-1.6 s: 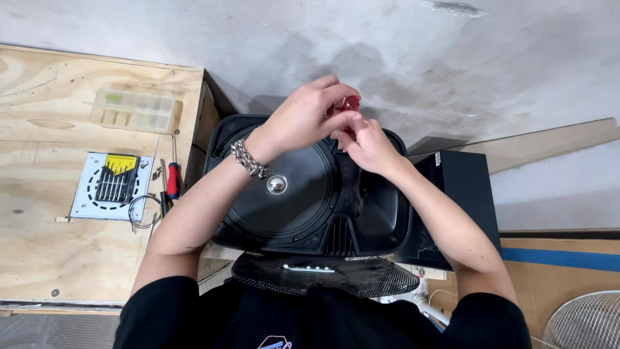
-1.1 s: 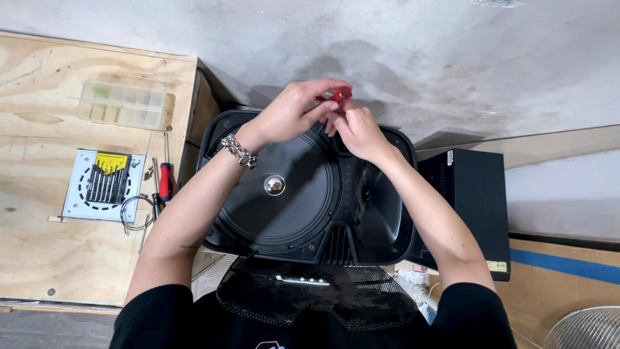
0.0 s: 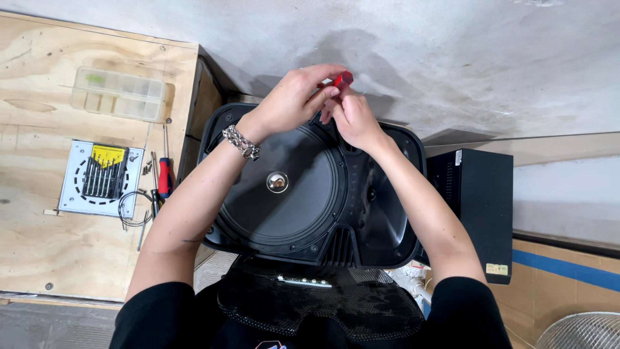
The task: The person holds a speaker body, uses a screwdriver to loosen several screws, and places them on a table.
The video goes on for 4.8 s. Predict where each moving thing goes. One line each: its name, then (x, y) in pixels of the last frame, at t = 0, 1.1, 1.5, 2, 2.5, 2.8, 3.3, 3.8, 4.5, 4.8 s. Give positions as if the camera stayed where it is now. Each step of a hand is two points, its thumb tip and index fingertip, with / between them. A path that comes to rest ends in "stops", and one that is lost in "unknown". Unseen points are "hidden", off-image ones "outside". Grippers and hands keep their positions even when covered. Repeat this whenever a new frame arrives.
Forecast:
translucent red-handled screwdriver: (337, 85) (352, 91) (356, 86) (350, 81) (346, 87) (346, 89) (340, 87) (336, 101) (327, 85) (323, 84)
left hand: (335, 87)/(348, 79) (294, 120)/(290, 116) (293, 121)/(287, 116) (291, 123)/(289, 115) (290, 130)/(286, 114) (290, 130)/(286, 115) (289, 129)/(286, 115) (289, 129)/(286, 115) (325, 83)/(338, 74) (319, 86)/(325, 70)
right hand: (332, 101)/(325, 111) (342, 95)/(341, 102) (346, 88)/(340, 95) (340, 83)/(338, 83) (336, 87)/(334, 89) (335, 89)/(333, 90) (329, 89)/(329, 88) (324, 104)/(322, 105) (315, 98)/(310, 98) (318, 100)/(318, 104)

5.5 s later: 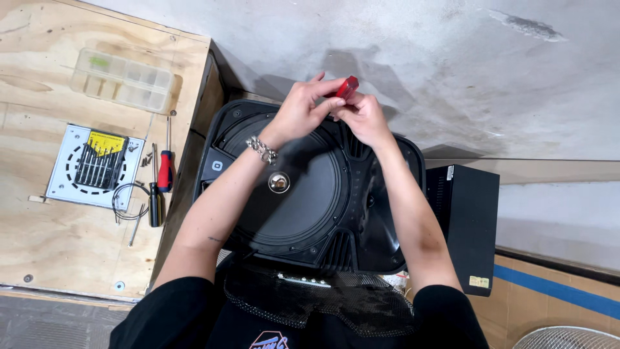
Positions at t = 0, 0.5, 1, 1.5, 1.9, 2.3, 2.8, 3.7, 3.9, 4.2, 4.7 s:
translucent red-handled screwdriver: (342, 93) (340, 87) (336, 84) (341, 91) (334, 81) (335, 81) (345, 81) (328, 78) (330, 82) (328, 91) (341, 88)
left hand: (344, 102)/(352, 81) (339, 92)/(359, 68) (344, 87)/(341, 73) (345, 98)/(356, 92) (338, 83)/(338, 65) (336, 85)/(350, 69) (346, 91)/(358, 72) (330, 86)/(333, 67) (331, 88)/(340, 81) (331, 97)/(327, 77) (344, 96)/(347, 76)
right hand: (332, 107)/(332, 106) (327, 95)/(331, 104) (324, 99)/(328, 100) (328, 104)/(323, 101) (327, 89)/(322, 92) (323, 90)/(322, 92) (336, 97)/(329, 103) (325, 94)/(321, 100) (319, 95)/(319, 99) (325, 100)/(325, 107) (329, 97)/(328, 114)

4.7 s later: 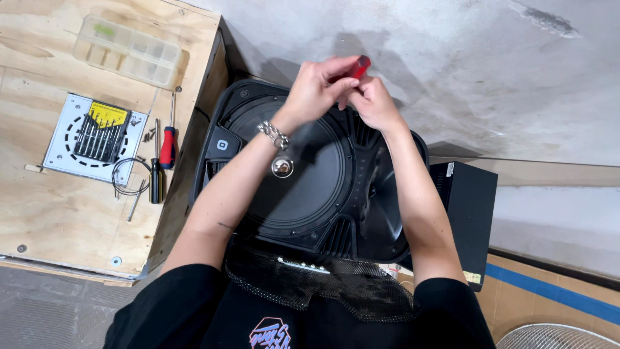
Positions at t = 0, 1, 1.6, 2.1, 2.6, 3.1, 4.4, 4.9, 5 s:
translucent red-handled screwdriver: (355, 74) (348, 66) (354, 69) (346, 74) (342, 70) (348, 63) (354, 72) (357, 68) (353, 67)
left hand: (358, 81)/(363, 61) (359, 72)/(363, 53) (354, 76)/(354, 58) (356, 83)/(358, 82) (343, 73)/(356, 43) (360, 68)/(356, 50) (358, 82)/(368, 77) (359, 74)/(373, 55) (359, 73)/(375, 65)
right hand: (342, 83)/(339, 101) (346, 83)/(338, 79) (344, 82)/(340, 80) (331, 88)/(329, 90) (327, 84)/(327, 85) (345, 80)/(339, 81) (338, 90)/(339, 89) (340, 81)/(338, 89) (337, 82)/(336, 87)

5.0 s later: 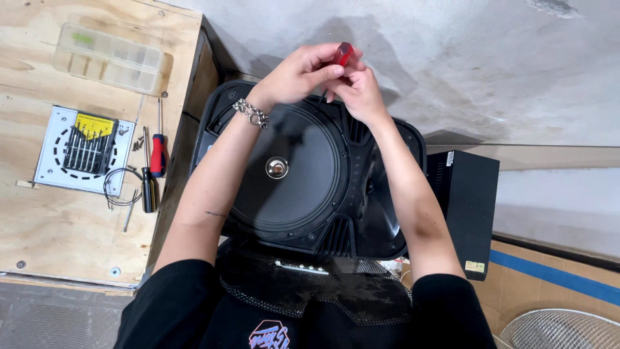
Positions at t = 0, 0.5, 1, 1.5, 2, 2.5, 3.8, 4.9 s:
translucent red-handled screwdriver: (339, 62) (337, 59) (343, 68) (345, 68) (338, 63) (334, 55) (327, 55) (335, 58)
left hand: (345, 68)/(361, 59) (347, 68)/(347, 46) (348, 75)/(352, 59) (350, 78)/(359, 73) (338, 72)/(346, 46) (342, 62)/(334, 40) (337, 61)/(333, 45) (338, 68)/(347, 51)
right hand: (325, 77)/(324, 83) (334, 76)/(329, 82) (336, 86)/(327, 100) (334, 87)/(329, 98) (328, 76)/(325, 78) (331, 67)/(329, 76) (327, 75)/(322, 80) (325, 75)/(325, 77)

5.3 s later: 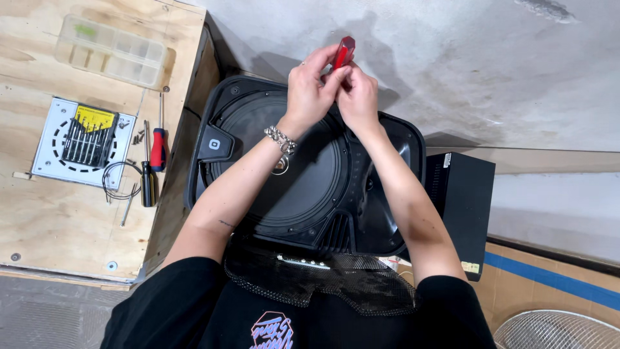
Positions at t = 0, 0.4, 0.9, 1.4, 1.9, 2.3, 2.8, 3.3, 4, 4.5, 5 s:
translucent red-handled screwdriver: (341, 59) (343, 66) (340, 57) (345, 52) (340, 45) (349, 56) (349, 57) (342, 55) (348, 58) (338, 52) (347, 56)
left hand: (346, 67)/(343, 47) (351, 77)/(359, 67) (339, 61)/(354, 36) (347, 56)/(346, 40) (351, 46)/(343, 34) (350, 59)/(347, 67) (349, 63)/(366, 45) (341, 62)/(342, 41) (352, 62)/(350, 47) (347, 58)/(343, 44) (345, 62)/(366, 35)
right hand: (331, 73)/(334, 78) (333, 84)/(330, 94) (327, 69)/(321, 68) (339, 62)/(336, 52) (332, 64)/(330, 70) (336, 71)/(331, 83) (337, 69)/(330, 75) (332, 71)/(326, 74) (331, 78)/(329, 76) (330, 73)/(320, 64) (333, 74)/(329, 73)

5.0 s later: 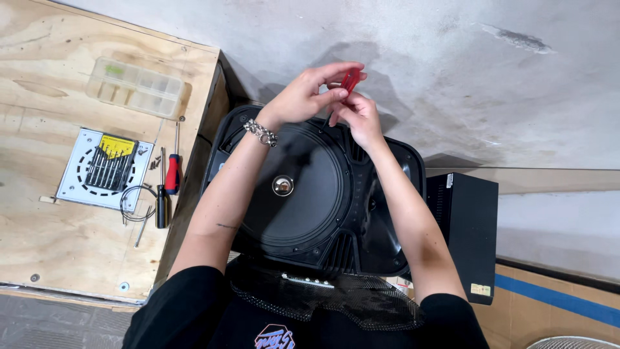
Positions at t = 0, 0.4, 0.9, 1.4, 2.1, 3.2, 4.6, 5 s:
left hand: (345, 91)/(363, 67) (344, 84)/(345, 66) (341, 77)/(354, 77) (341, 90)/(362, 82) (351, 86)/(357, 71) (344, 95)/(345, 95) (349, 99)/(344, 85) (356, 106)/(333, 99)
right hand: (334, 101)/(331, 100) (329, 100)/(326, 90) (330, 98)/(324, 92) (326, 102)/(326, 109) (332, 101)/(326, 107) (320, 161)/(328, 115) (325, 156)/(329, 110) (341, 105)/(344, 99)

